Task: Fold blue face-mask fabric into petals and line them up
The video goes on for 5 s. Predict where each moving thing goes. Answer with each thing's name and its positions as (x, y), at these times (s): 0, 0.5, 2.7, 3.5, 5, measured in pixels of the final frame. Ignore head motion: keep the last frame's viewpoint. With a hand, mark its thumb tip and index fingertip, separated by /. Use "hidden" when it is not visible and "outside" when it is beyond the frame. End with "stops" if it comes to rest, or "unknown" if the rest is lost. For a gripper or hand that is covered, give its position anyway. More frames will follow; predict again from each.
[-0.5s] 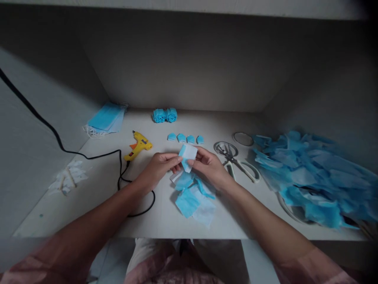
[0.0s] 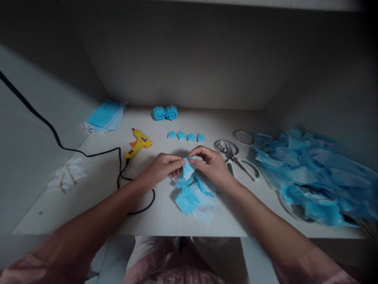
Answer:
blue and white mask fabric piece: (188, 166) (187, 166) (186, 155) (184, 150) (184, 156)
left hand: (186, 161)/(181, 173) (184, 158)/(182, 167) stops

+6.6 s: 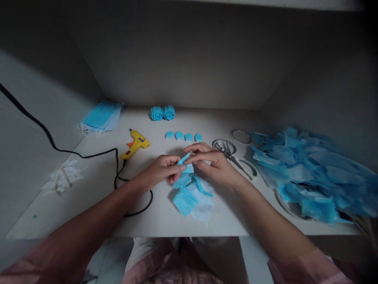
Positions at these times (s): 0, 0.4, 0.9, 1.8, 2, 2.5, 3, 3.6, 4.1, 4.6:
blue and white mask fabric piece: (185, 163) (185, 161) (185, 165) (182, 162) (182, 160) (182, 160) (184, 160) (182, 161) (177, 154) (186, 152)
left hand: (187, 168)/(179, 174) (184, 167)/(176, 174) (185, 166)/(177, 173) (184, 161)/(177, 170) (182, 160)/(177, 168) (182, 162)/(178, 167) (182, 160)/(179, 167) (183, 162)/(179, 166) (178, 155)/(174, 163) (186, 154)/(182, 161)
right hand: (194, 161)/(184, 164) (187, 160)/(182, 152) (189, 160)/(186, 161) (191, 160)/(181, 159) (195, 154)/(186, 146) (188, 158)/(190, 166) (187, 159)/(189, 164) (186, 162)/(188, 166) (234, 145)/(229, 141) (231, 152)/(226, 151)

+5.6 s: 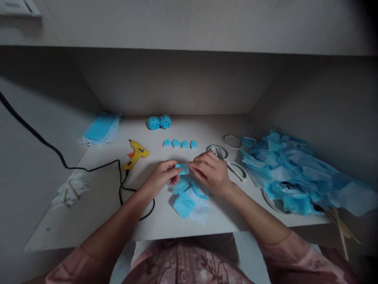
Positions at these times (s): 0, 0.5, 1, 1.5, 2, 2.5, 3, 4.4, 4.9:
right hand: (192, 168)/(188, 166) (189, 169)/(185, 168) (188, 171)/(183, 169) (192, 168)/(184, 158) (188, 171)/(183, 155) (189, 168)/(184, 155) (217, 148)/(213, 141) (223, 152)/(220, 154) (203, 159)/(199, 160)

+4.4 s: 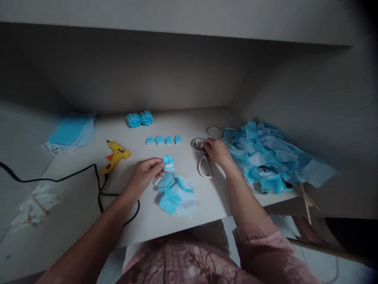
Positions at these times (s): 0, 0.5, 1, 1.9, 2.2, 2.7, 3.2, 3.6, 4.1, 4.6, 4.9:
right hand: (206, 144)/(204, 146) (185, 154)/(181, 155) (178, 163)/(172, 161) (176, 165)/(169, 163) (174, 166)/(167, 163) (177, 156)/(171, 148) (171, 168)/(166, 151) (174, 167)/(165, 152) (172, 169)/(164, 156) (172, 165)/(167, 150) (171, 164)/(167, 153)

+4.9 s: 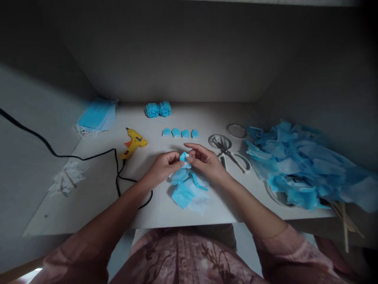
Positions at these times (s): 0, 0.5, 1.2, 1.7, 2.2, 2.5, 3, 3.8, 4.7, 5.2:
blue and white mask fabric piece: (185, 159) (187, 158) (202, 140) (201, 133) (189, 140) (183, 153) (189, 165) (200, 140) (190, 131) (191, 132)
folded blue petal: (175, 133) (175, 133) (175, 133) (175, 133) (175, 133) (175, 133) (175, 133) hidden (173, 131) (168, 130)
folded blue petal: (185, 133) (185, 133) (185, 133) (185, 133) (185, 133) (185, 133) (185, 133) hidden (181, 131) (175, 130)
folded blue petal: (194, 133) (194, 133) (194, 133) (194, 133) hidden hidden hidden (191, 137) (185, 129) (184, 131)
left hand: (186, 163)/(180, 166) (185, 159)/(183, 162) (180, 156)/(182, 152) (174, 153)/(178, 150) (177, 152)/(178, 142) (183, 158)/(180, 161) (188, 171)/(184, 172) (192, 144)/(194, 134) (175, 134)/(177, 126) (172, 134)/(176, 125)
right hand: (188, 159)/(184, 146) (194, 151)/(188, 143) (203, 143)/(202, 143) (203, 136)/(203, 127) (195, 143)/(192, 134) (189, 159)/(184, 142) (191, 161)/(184, 153) (202, 136)/(198, 133) (186, 137)/(182, 124) (189, 127)/(186, 117)

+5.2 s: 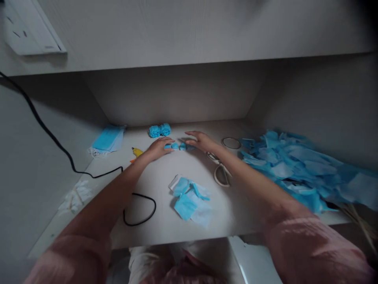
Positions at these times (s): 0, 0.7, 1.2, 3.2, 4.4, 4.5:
blue fabric piece with white edge: (180, 186) (180, 186) (180, 186) (171, 166) (185, 156) (185, 156)
creased blue fabric piece: (201, 192) (201, 192) (199, 186) (202, 180) stops
light blue fabric square: (186, 207) (186, 207) (194, 209) (188, 203) stops
left hand: (173, 150)/(175, 142) (178, 176)/(182, 173) (194, 223)/(192, 218) (174, 156)/(174, 159) (180, 166)/(179, 164) (179, 165)/(178, 165)
right hand: (187, 143)/(184, 135) (205, 184)/(203, 183) (207, 188)/(205, 191) (198, 166)/(192, 166) (187, 155)/(187, 159) (187, 154)/(188, 158)

